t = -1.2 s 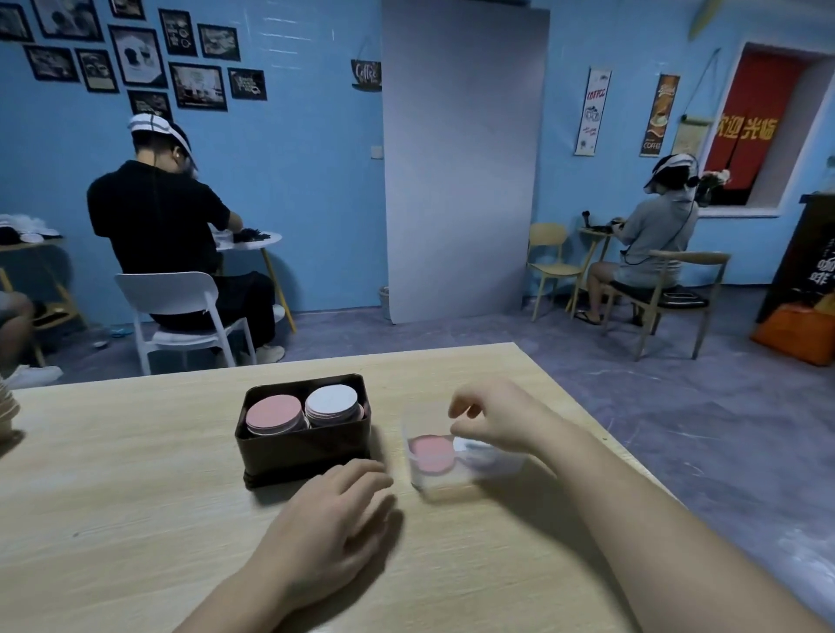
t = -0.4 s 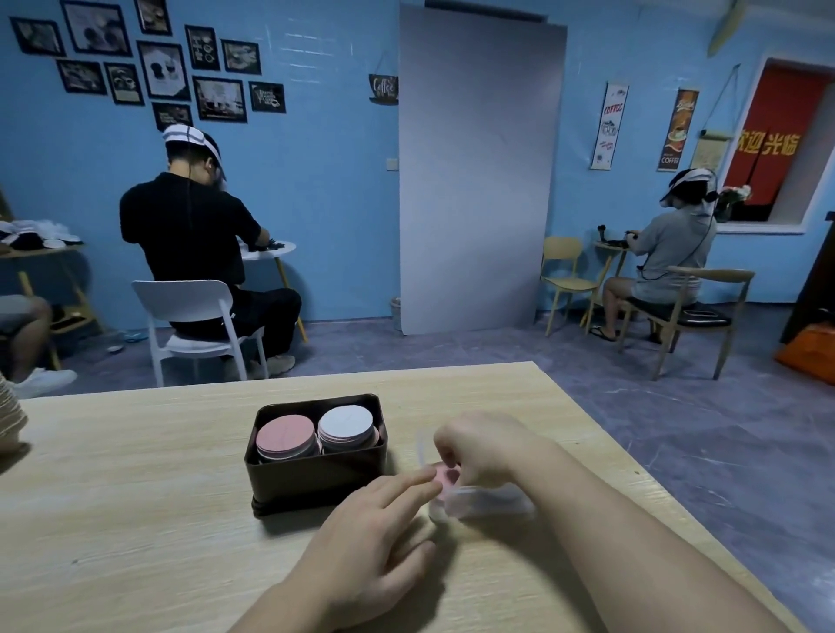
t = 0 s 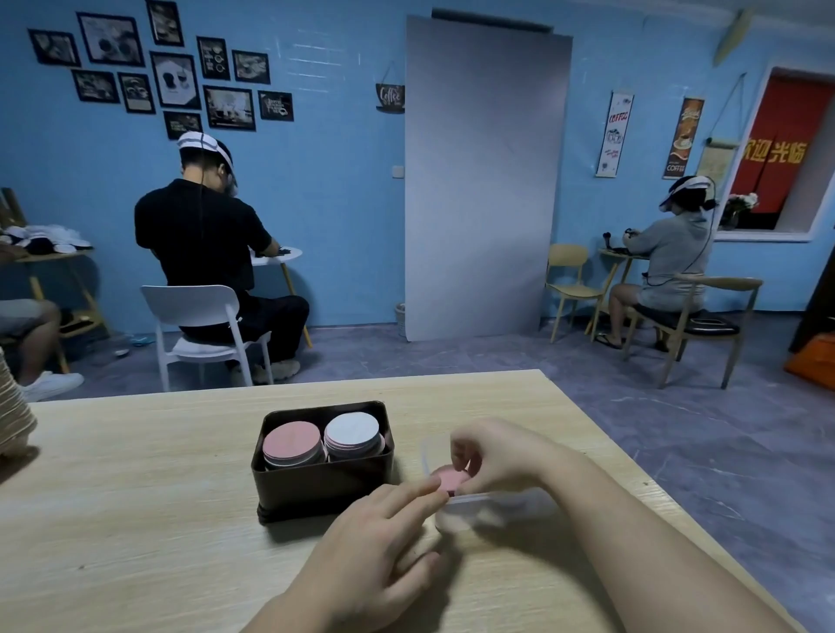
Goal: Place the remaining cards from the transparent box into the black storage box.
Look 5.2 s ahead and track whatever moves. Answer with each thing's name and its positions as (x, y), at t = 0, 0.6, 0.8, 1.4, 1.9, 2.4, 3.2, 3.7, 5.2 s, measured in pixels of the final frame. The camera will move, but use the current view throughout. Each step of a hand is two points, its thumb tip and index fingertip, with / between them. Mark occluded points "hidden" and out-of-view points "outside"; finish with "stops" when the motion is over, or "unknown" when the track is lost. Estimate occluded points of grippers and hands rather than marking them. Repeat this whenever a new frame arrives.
round pink card: (450, 479) (460, 444) (448, 446) (361, 416) (356, 425) stops
round white card: (504, 489) (504, 489) (504, 489) (504, 489) (504, 489) (504, 489) (500, 484) (494, 476) (351, 428)
left hand: (439, 555)/(452, 488) (440, 548)/(447, 487) (405, 520)/(413, 479) (252, 513)/(268, 474) (258, 500)/(271, 470) (348, 494)/(351, 476) (462, 534)/(467, 500) (462, 533)/(467, 501) (256, 488)/(266, 464)
right hand: (457, 493)/(465, 472) (474, 472)/(468, 440) (454, 475)/(452, 433) (339, 439)/(361, 410) (333, 443)/(357, 424) (475, 443)/(475, 446) (496, 502)/(518, 480) (487, 489)/(501, 463) (351, 457)/(359, 420)

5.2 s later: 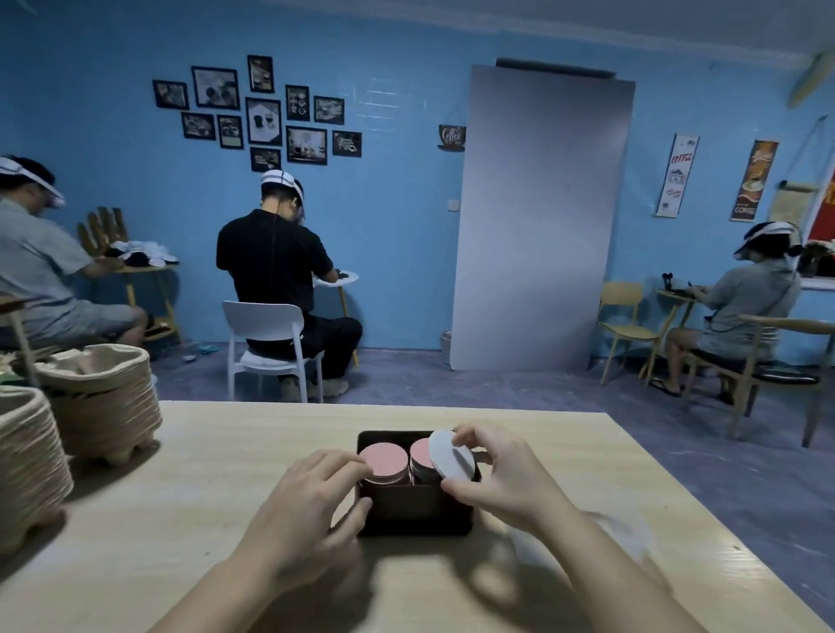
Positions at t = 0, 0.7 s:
round white card: (451, 456) (376, 455)
right hand: (449, 483)/(454, 449) (369, 472)/(388, 450)

